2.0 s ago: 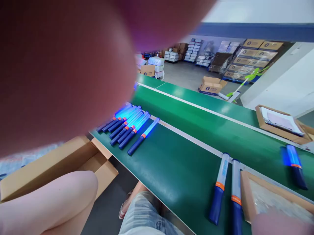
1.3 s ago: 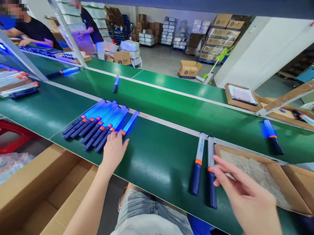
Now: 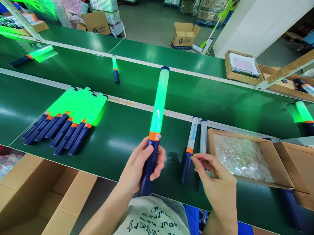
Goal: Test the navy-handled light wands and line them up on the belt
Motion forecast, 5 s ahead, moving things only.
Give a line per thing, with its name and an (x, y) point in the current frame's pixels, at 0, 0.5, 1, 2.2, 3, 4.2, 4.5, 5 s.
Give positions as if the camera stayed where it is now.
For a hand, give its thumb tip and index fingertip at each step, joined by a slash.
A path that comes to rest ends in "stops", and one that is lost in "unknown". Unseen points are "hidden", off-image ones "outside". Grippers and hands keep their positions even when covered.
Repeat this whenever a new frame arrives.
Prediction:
navy-handled light wand: (156, 131) (155, 133) (157, 139) (162, 145) (161, 147) (163, 147) (164, 147) (168, 149)
navy-handled light wand: (190, 150) (190, 150) (190, 150) (187, 146) (188, 145) (197, 151) stops
small clear plastic tab: hidden hidden hidden hidden hidden (194, 170) (191, 174) (182, 168)
left hand: (154, 143)/(160, 141) (157, 146)/(161, 151) (162, 148)/(165, 146) (179, 158)/(178, 154) (175, 157)/(176, 153) (178, 163)/(178, 155) (177, 164)/(179, 156) (178, 165)/(179, 165)
right hand: (193, 159)/(194, 158) (193, 164)/(192, 163) (191, 163)/(189, 155) (184, 165)/(189, 170) (185, 162)/(191, 169) (197, 170)/(193, 162) (193, 175)/(191, 165) (186, 171)/(185, 171)

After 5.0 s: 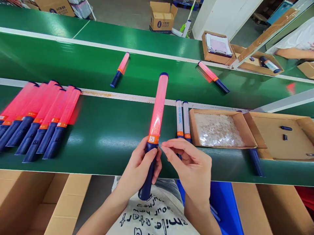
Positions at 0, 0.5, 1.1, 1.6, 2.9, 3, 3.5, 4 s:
left hand: (158, 145)/(160, 146) (158, 144)/(161, 142) (158, 145)/(160, 142) (159, 145)/(160, 143) (157, 150)/(155, 129) (157, 150)/(155, 128) (159, 150)/(156, 131) (162, 151)/(159, 134)
right hand: (164, 148)/(163, 148) (163, 150)/(160, 150) (163, 151)/(158, 150) (164, 153)/(157, 150) (159, 156)/(154, 153) (158, 156)/(154, 154) (160, 151)/(158, 151) (160, 149)/(156, 147)

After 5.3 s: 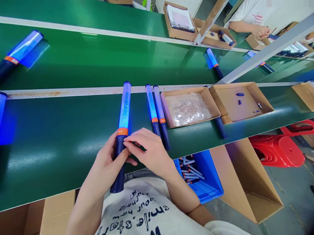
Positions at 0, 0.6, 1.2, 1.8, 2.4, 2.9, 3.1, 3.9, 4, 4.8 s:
navy-handled light wand: (123, 133) (125, 131) (119, 124) (119, 124) (120, 125) (129, 128) (124, 127) (121, 132) (124, 133) (127, 129)
navy-handled light wand: (155, 119) (144, 122) (143, 122) (143, 121) (149, 123) stops
small clear plastic tab: hidden hidden hidden hidden hidden hidden (141, 141) (135, 150) (133, 153) hidden
left hand: (134, 144)/(127, 131) (134, 139)/(132, 131) (135, 132)/(130, 122) (132, 131)/(130, 126) (130, 133)/(127, 121) (138, 147)/(126, 124) (134, 145)/(123, 125) (134, 147)/(130, 129) (137, 151)/(133, 129) (133, 149)/(125, 125)
right hand: (128, 142)/(126, 143) (154, 142)/(156, 139) (152, 152)/(155, 137) (149, 147)/(154, 134) (153, 142)/(159, 140) (137, 147)/(132, 148) (146, 141)/(144, 142) (141, 151)/(134, 144) (141, 155)/(132, 156) (133, 151)/(123, 152)

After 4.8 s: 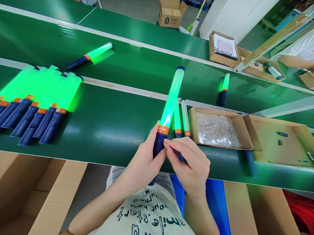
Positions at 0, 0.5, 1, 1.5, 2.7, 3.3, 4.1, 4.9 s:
navy-handled light wand: (164, 127) (165, 127) (165, 128) (155, 124) (163, 128) (163, 127) (163, 124) (165, 127)
left hand: (167, 145)/(162, 124) (167, 146)/(161, 122) (166, 146)/(161, 122) (158, 136)/(157, 127) (167, 137)/(163, 129) (167, 135)/(162, 127) (165, 133)/(163, 126) (162, 139)/(162, 126)
right hand: (168, 147)/(164, 144) (168, 147)/(164, 144) (168, 147)/(163, 144) (185, 144)/(184, 143) (179, 138)/(174, 138) (174, 139)/(178, 132) (205, 139)/(201, 138) (201, 133)/(200, 136)

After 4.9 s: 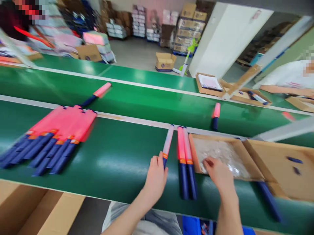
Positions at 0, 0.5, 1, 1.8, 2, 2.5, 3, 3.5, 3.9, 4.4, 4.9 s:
navy-handled light wand: (75, 142) (68, 144) (109, 143) (140, 138) (141, 139) (143, 142) (142, 141) (144, 143) (141, 144) (150, 147) (153, 150)
small clear plastic tab: hidden hidden hidden hidden hidden (205, 162) (172, 161) (154, 168) (154, 167) hidden hidden
left hand: (163, 168)/(162, 153) (73, 152)/(71, 153) (105, 158)/(103, 154) (135, 158)/(133, 146) (137, 156)/(136, 151) (135, 152)/(143, 161) (136, 153)/(148, 161) (156, 166)/(152, 170) (153, 164)/(150, 169) (144, 160)/(145, 195) (146, 163)/(146, 200)

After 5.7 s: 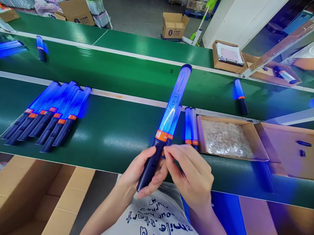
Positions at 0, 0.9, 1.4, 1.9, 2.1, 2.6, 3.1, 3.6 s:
navy-handled light wand: (163, 132) (162, 131) (160, 130) (154, 130) (158, 133) (164, 133) stops
left hand: (155, 145)/(154, 180) (152, 143)/(156, 178) (151, 138)/(161, 163) (155, 139)/(152, 135) (159, 140)/(159, 147) (165, 147)/(168, 146) (166, 146)/(167, 137) (166, 147)/(166, 135)
right hand: (168, 154)/(164, 151) (168, 153)/(163, 148) (168, 151)/(163, 148) (218, 145)/(214, 145) (209, 139)/(206, 140) (168, 143)/(166, 144) (168, 142)/(168, 144) (170, 143)/(169, 145)

